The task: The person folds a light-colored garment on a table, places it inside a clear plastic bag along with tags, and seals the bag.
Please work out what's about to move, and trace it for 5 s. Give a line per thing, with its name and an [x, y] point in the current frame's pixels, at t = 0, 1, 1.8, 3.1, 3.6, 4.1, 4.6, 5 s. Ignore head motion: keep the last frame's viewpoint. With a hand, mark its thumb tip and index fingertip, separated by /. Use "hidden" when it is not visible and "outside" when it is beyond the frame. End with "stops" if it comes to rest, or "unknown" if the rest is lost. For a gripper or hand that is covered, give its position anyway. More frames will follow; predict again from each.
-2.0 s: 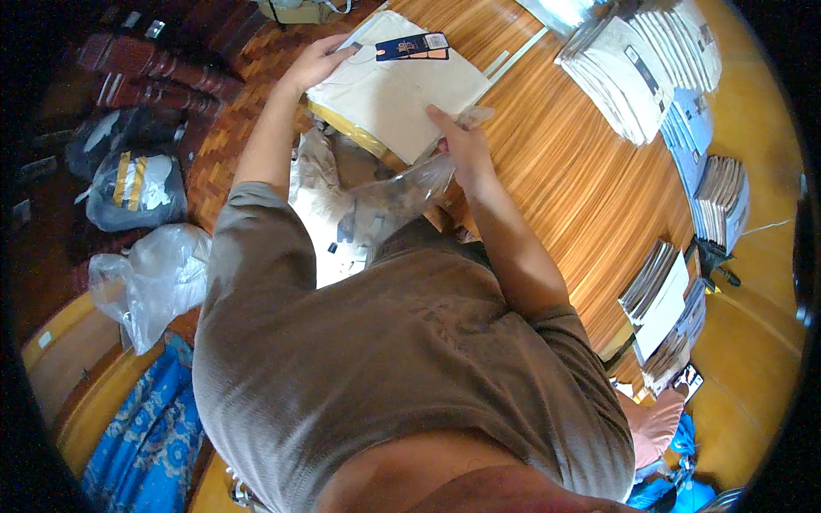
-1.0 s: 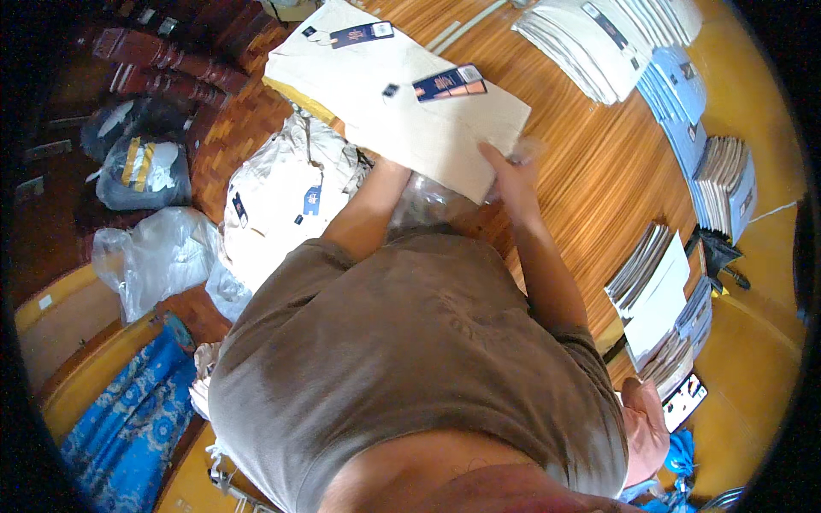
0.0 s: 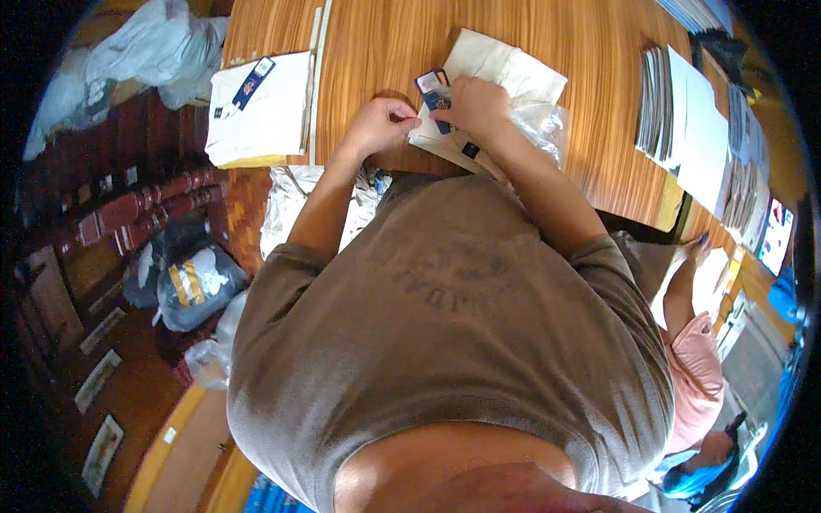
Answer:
clear plastic bag: [539, 132] [543, 179] [543, 180] [547, 185] [598, 201] [567, 100] [504, 18] [519, 24]
left hand: [417, 122]/[412, 121] [427, 162]/[416, 163] [421, 160]/[413, 162] [424, 163]/[419, 161] [486, 150]/[483, 108] [537, 64]/[538, 90] outside [481, 5]/[483, 1]
right hand: [434, 115]/[465, 101] [523, 177]/[529, 184] [525, 183]/[529, 190] [527, 188]/[532, 193] [648, 130]/[605, 133] [598, 72]/[590, 63] [559, 61]/[565, 50] [548, 73]/[577, 58]

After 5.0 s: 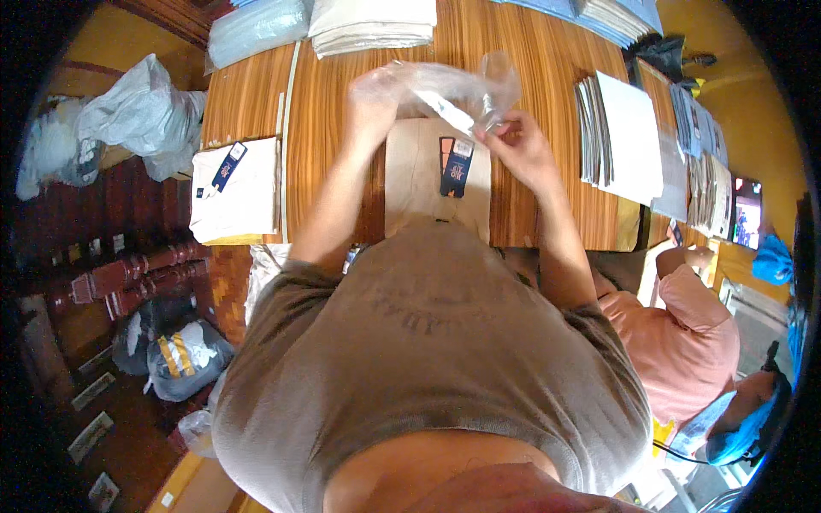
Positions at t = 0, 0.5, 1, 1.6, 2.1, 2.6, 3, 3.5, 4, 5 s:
clear plastic bag: [446, 92] [446, 114] [437, 120] [409, 97] [464, 99] [466, 76] [463, 71] [440, 78] [430, 79] [432, 111]
left hand: [410, 82]/[413, 77] [440, 127]/[444, 118] [414, 121]/[415, 120] [218, 36]/outside [423, 110]/[424, 110] [457, 101]/[447, 95] [444, 96]/[437, 73] [409, 109]/[410, 106] [393, 110]/[385, 110] [387, 184]/[378, 160]
right hand: [479, 132]/[505, 111] [491, 106]/[485, 110] [488, 135]/[493, 126] [478, 115]/[480, 128] [511, 127]/[510, 128] [499, 106]/[521, 98] [510, 72]/[495, 80] [479, 103]/[473, 101] [474, 118]/[481, 113] [486, 186]/[495, 155]

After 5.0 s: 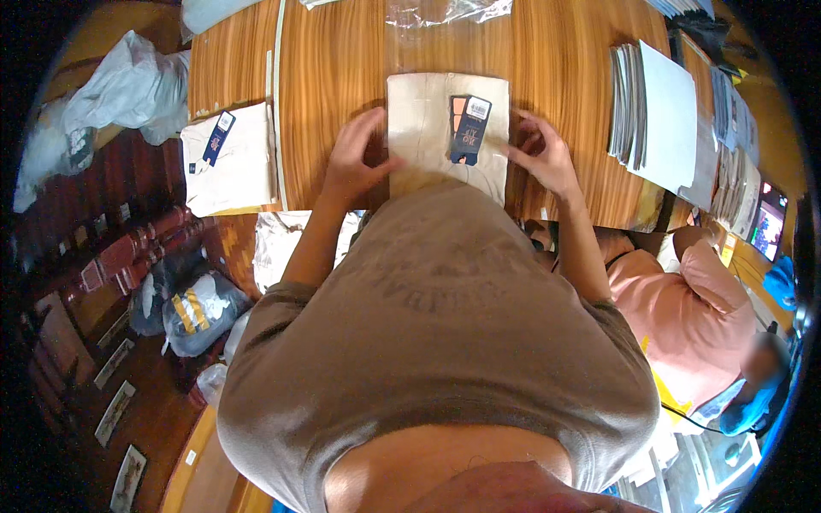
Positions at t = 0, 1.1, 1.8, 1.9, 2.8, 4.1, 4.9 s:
folded cream garment with tags: [448, 136] [425, 103] [426, 125] [437, 144] [451, 88] stops
clear plastic bag: [448, 64] [423, 99] [435, 132] [444, 149] [461, 97] [453, 106] [458, 107]
left hand: [395, 145]/[385, 119] [486, 180]/[495, 171] [431, 205]/[446, 159] [437, 209]/[455, 180] [485, 123]/[488, 91] [505, 145]/[518, 131] [487, 125]/[518, 110]
right hand: [506, 150]/[518, 116] [469, 121]/[477, 142] [456, 179]/[471, 163] [467, 199]/[485, 179] [465, 188]/[446, 198] [531, 177]/[525, 164] [507, 191]/[505, 180]

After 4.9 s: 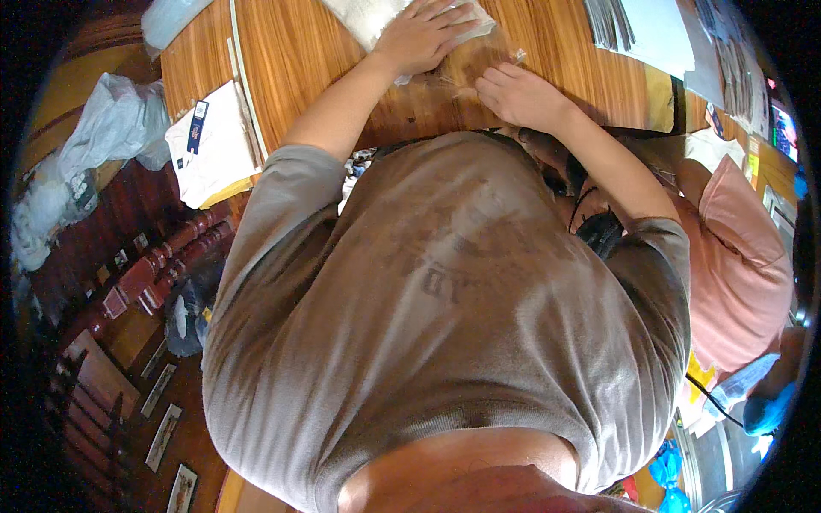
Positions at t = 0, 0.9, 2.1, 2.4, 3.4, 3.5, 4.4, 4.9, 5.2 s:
folded cream garment with tags: [400, 13] [410, 22] [412, 28] [409, 27] [412, 15] [411, 12] [407, 0] stops
clear plastic bag: [418, 31] [424, 41] [424, 44] [423, 44] [428, 37] [426, 34] [414, 9] stops
left hand: [455, 42]/[482, 19] [460, 44]/[490, 23] [467, 43]/[488, 25] [470, 43]/[493, 23] [464, 68]/[463, 36] [454, 62]/[461, 28] [456, 27]/outside [457, 26]/[446, 10] [457, 27]/[444, 15]
right hand: [496, 103]/[490, 92] [477, 131]/[474, 109] [460, 127]/[452, 112] [466, 147]/[457, 133] [479, 61]/[467, 52] [475, 55]/[466, 44] [452, 33]/[452, 41] [460, 30]/[461, 26] [454, 35]/[457, 32]

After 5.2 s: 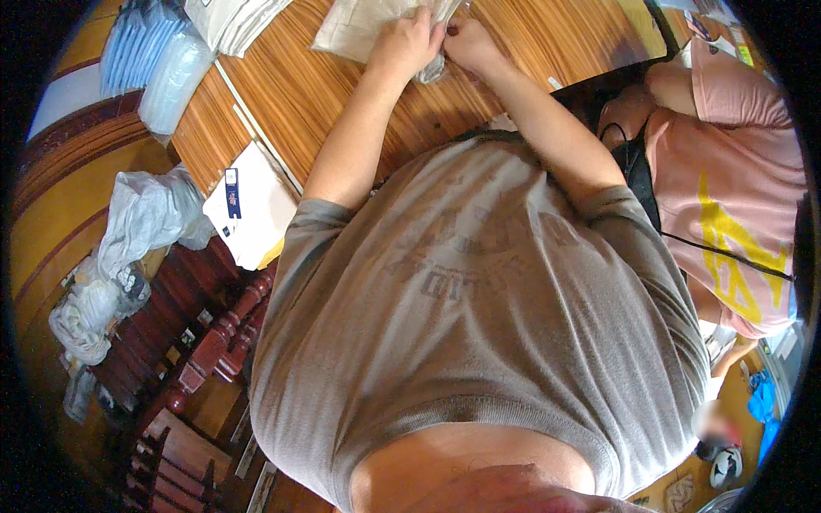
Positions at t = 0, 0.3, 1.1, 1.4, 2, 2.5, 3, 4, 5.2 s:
folded cream garment with tags: [382, 21] [384, 19] [389, 19] [404, 29] [406, 30] [419, 54] [402, 34] [397, 32] [413, 41]
clear plastic bag: [390, 26] [392, 24] [402, 25] [418, 42] [428, 51] [431, 69] [404, 38] [397, 32] [413, 41]
left hand: [442, 26]/[426, 19] [442, 23]/[431, 24] [450, 39]/[434, 38] [468, 56]/[452, 21] [459, 105]/[454, 59] [432, 153]/[438, 137] [373, 66]/[375, 74] [419, 48]/[382, 24] [429, 48]/[409, 18]
right hand: [442, 36]/[443, 32] [446, 34]/[445, 31] [445, 31]/[440, 24] [507, 36]/[485, 40] [532, 72]/[506, 54] [528, 107]/[519, 99] [464, 9]/[466, 17] [450, 5]/[462, 4] [405, 43]/[397, 7]

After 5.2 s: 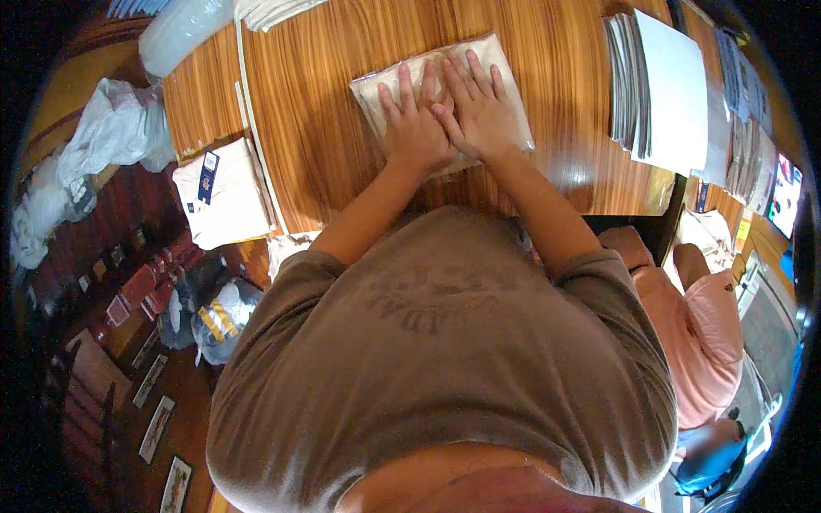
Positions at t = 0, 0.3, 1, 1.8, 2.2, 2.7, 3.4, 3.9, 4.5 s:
folded cream garment with tags: [443, 106] [442, 107] [448, 122] [446, 143] [447, 140] [446, 140] [443, 147] [455, 148] [458, 147]
clear plastic bag: [443, 106] [442, 107] [448, 122] [446, 143] [447, 140] [446, 140] [443, 147] [455, 148] [458, 147]
left hand: [454, 118]/[452, 77] [455, 121]/[452, 81] [417, 100]/[414, 62] [395, 146]/[386, 111] [405, 152]/[386, 127] [393, 145]/[369, 135] [389, 146]/[374, 134] [404, 164]/[389, 136] [416, 145]/[398, 135]
right hand: [434, 108]/[448, 64] [432, 108]/[446, 64] [430, 169]/[445, 98] [513, 186]/[504, 170] [461, 132]/[471, 104] [456, 142]/[465, 109] [445, 151]/[455, 120] [422, 155]/[412, 132] [437, 151]/[438, 132]

